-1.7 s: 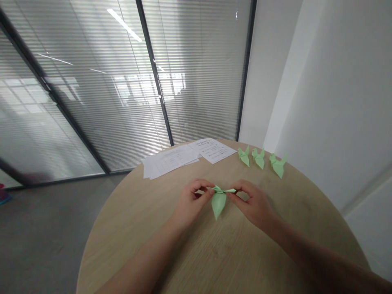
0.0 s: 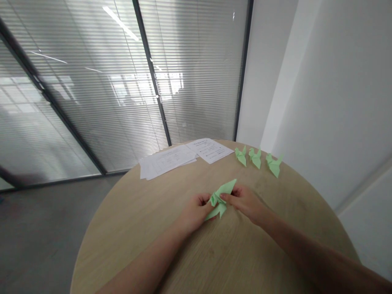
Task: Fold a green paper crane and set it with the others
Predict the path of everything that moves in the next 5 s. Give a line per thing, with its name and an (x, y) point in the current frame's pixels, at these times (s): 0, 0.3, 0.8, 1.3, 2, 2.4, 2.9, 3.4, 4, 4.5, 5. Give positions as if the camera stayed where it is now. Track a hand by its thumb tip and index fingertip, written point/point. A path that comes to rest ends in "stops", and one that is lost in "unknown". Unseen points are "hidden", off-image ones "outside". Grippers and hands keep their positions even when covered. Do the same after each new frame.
green paper crane: (219, 200) (220, 200) (222, 198) (222, 198) (217, 192) (216, 189) (217, 194) (257, 176) (269, 178) (267, 179) (266, 180)
left hand: (223, 201)/(218, 213) (223, 201)/(219, 216) (223, 200)/(218, 218) (223, 201)/(216, 217) (219, 195)/(215, 209) (216, 191)/(215, 204) (219, 194)/(216, 207) (195, 179)/(203, 190) (194, 182)/(198, 182) (193, 186)/(186, 176) (177, 188)/(167, 178)
right hand: (218, 195)/(218, 198) (220, 191)/(224, 197) (222, 187)/(225, 195) (223, 187)/(226, 193) (230, 177)/(230, 184) (223, 196)/(220, 188) (222, 189)/(226, 194) (260, 173)/(262, 172) (276, 178)/(273, 175) (256, 182)/(246, 173) (211, 188)/(213, 176)

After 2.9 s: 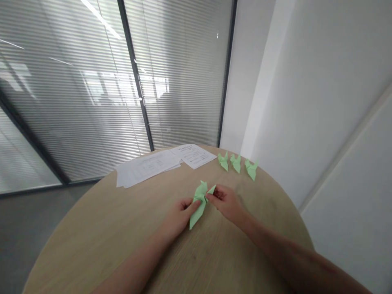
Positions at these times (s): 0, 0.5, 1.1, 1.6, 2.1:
green paper crane: (200, 200) (237, 180) (248, 182) (247, 183) (245, 184)
left hand: (203, 199)/(200, 213) (179, 185)/(186, 197) (178, 189)/(182, 189) (176, 193)/(169, 184) (159, 197)/(149, 186)
right hand: (205, 195)/(209, 199) (240, 178)/(241, 177) (253, 182)/(251, 179) (236, 186)/(228, 178) (195, 195)/(197, 182)

